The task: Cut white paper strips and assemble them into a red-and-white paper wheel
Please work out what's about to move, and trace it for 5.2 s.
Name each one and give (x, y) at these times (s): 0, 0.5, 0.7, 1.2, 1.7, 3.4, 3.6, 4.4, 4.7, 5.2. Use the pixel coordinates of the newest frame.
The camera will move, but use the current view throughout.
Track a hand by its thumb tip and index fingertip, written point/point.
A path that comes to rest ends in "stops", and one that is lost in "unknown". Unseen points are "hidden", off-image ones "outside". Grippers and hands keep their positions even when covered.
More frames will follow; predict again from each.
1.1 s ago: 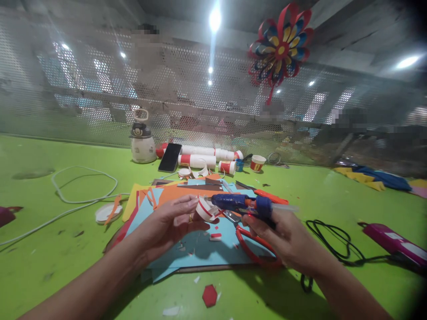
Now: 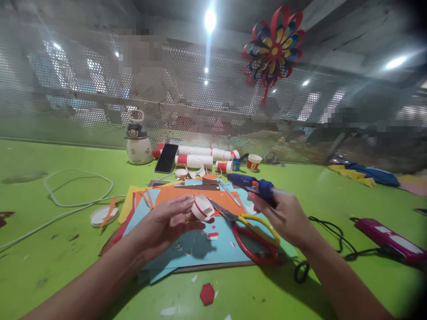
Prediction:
red-and-white paper wheel: (203, 209) (195, 203) (191, 201) (193, 201) (193, 202) (201, 214) (202, 215) (209, 220) (213, 226) (213, 223)
blue hot glue gun: (255, 187) (246, 190) (245, 188) (247, 189) (250, 192) stops
short red paper strip: (213, 237) (213, 237) (213, 237) (213, 237) hidden hidden (216, 218) (223, 211) (219, 212) (218, 212)
left hand: (195, 202)/(204, 203) (188, 198)/(194, 192) (185, 196)/(192, 193) (185, 195)/(193, 192) (186, 195)/(194, 195) (194, 206)/(203, 205) unknown
right hand: (251, 198)/(252, 204) (248, 194)/(249, 189) (248, 192)/(248, 187) (238, 192)/(237, 192) (214, 236)/(216, 240) (219, 237)/(217, 234) (220, 223)/(222, 227) (227, 201)/(229, 208) (221, 208)/(223, 214) (222, 211)/(224, 216)

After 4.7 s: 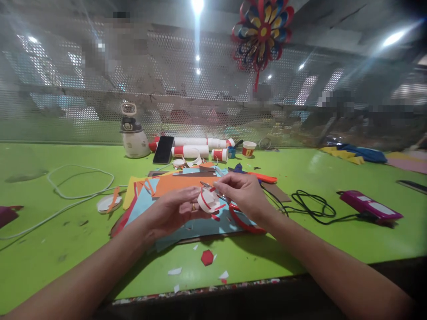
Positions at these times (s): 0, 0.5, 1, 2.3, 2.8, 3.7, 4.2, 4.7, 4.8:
right hand: (215, 185)/(217, 190) (216, 188)/(218, 193) (217, 186)/(221, 192) (217, 190)/(220, 197) (216, 190)/(216, 195) (217, 191)/(219, 201) (216, 191)/(219, 201) (216, 191)/(217, 197) (215, 191)/(216, 196)

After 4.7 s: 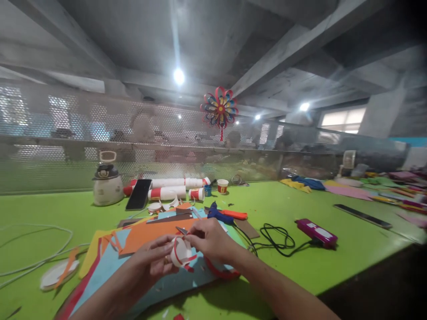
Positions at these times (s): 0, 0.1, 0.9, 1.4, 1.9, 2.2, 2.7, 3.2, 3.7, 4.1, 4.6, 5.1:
red-and-white paper wheel: (181, 252) (181, 252) (183, 253) (181, 252) (182, 253) (180, 252) (178, 251) (179, 252) (180, 253) (181, 253) (175, 247) (170, 250)
left hand: (176, 245)/(183, 241) (176, 244)/(183, 240) (175, 247)/(185, 240) (173, 245)/(184, 241) (174, 247)/(184, 243) (174, 247)/(183, 244) (171, 244)/(182, 239) (172, 244)/(183, 240) (173, 244)/(182, 243) (175, 245)/(184, 243) (168, 241)/(180, 239) (169, 237)/(180, 239)
right hand: (188, 238)/(188, 244) (186, 239)/(187, 243) (186, 238)/(187, 243) (188, 236)/(187, 241) (188, 236)/(188, 243) (187, 237)/(189, 244) (187, 231)/(188, 241) (185, 235)/(186, 241) (187, 235)/(190, 246) (188, 235)/(190, 246) (193, 224)/(194, 232) (194, 228)/(194, 234)

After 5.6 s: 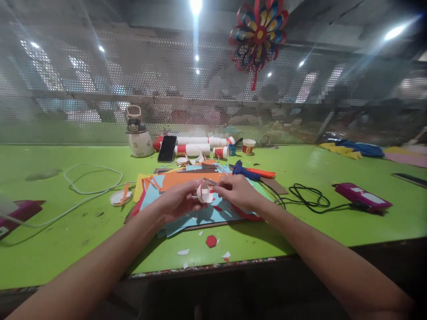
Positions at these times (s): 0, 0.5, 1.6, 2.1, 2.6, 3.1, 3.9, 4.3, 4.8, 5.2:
red-and-white paper wheel: (205, 193) (205, 194) (200, 182) (199, 182) (194, 182) (196, 185) (194, 180) (195, 183) (194, 180) (196, 180)
blue hot glue gun: (244, 171) (244, 171) (244, 171) (244, 171) (244, 171) (244, 171) (244, 171) (244, 171) (238, 167) (244, 160)
short red paper strip: (211, 190) (212, 191) (206, 176) (206, 176) (201, 179) hidden hidden hidden hidden hidden
left hand: (203, 181)/(211, 187) (204, 183)/(214, 187) (195, 177)/(203, 173) (194, 176)/(201, 175) (192, 174)/(197, 175) (193, 174)/(200, 174) (189, 172)/(200, 173) (192, 175)/(197, 176) (190, 174)/(196, 172) (191, 174)/(200, 172)
right hand: (215, 188)/(219, 196) (216, 187)/(222, 197) (234, 187)/(234, 188) (228, 178)/(228, 186) (236, 187)/(238, 190) (216, 209)/(220, 209) (238, 198)/(245, 194) (244, 182)/(244, 182) (245, 174)/(245, 170) (249, 165)/(250, 161)

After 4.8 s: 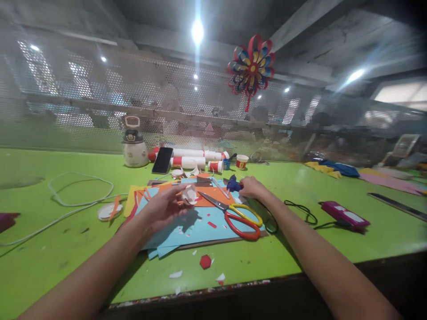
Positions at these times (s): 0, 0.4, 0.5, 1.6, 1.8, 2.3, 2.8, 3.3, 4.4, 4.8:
blue hot glue gun: (234, 184) (239, 177) (244, 173) (216, 180) (216, 179) (215, 180) (219, 181) (219, 182) (229, 177) (246, 176)
right hand: (239, 189)/(239, 185) (242, 180)/(243, 177) (244, 178)/(245, 174) (228, 196)/(230, 201) (227, 195)/(229, 200) (224, 195)/(231, 203) (227, 194)/(231, 199) (225, 194)/(231, 202) (230, 185)/(233, 192) (245, 182)/(246, 178)

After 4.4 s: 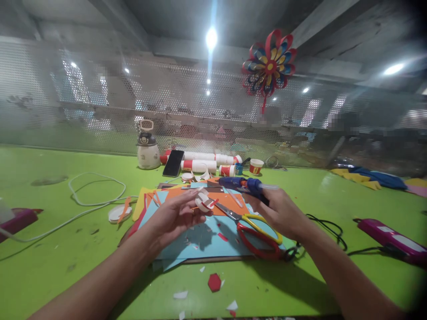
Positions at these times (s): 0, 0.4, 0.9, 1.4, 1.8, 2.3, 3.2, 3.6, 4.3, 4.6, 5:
red-and-white paper wheel: (204, 202) (204, 202) (197, 196) (197, 199) (200, 201) (208, 207) (211, 213) (209, 209) (215, 216) (218, 218) (219, 220)
blue hot glue gun: (246, 187) (263, 183) (261, 199) (267, 198) stops
short red paper strip: (222, 236) (222, 236) (222, 236) (221, 237) (220, 225) (219, 210) (225, 217) (222, 210) (227, 201) stops
left hand: (199, 194)/(206, 192) (200, 196)/(207, 192) (193, 190)/(199, 186) (194, 190)/(199, 188) (196, 191)/(202, 191) (202, 198)/(211, 197) (206, 204)/(212, 186) (203, 200)/(213, 193) (209, 204)/(219, 204) (211, 207)/(222, 206) (211, 208)/(225, 208)
right hand: (245, 195)/(248, 202) (260, 189)/(262, 185) (256, 193)/(257, 190) (226, 237)/(229, 240) (230, 228)/(227, 234) (226, 211)/(220, 218) (223, 213)/(225, 217) (227, 202)/(231, 211) (233, 201)/(232, 205) (232, 201)/(232, 208) (234, 201)/(236, 208)

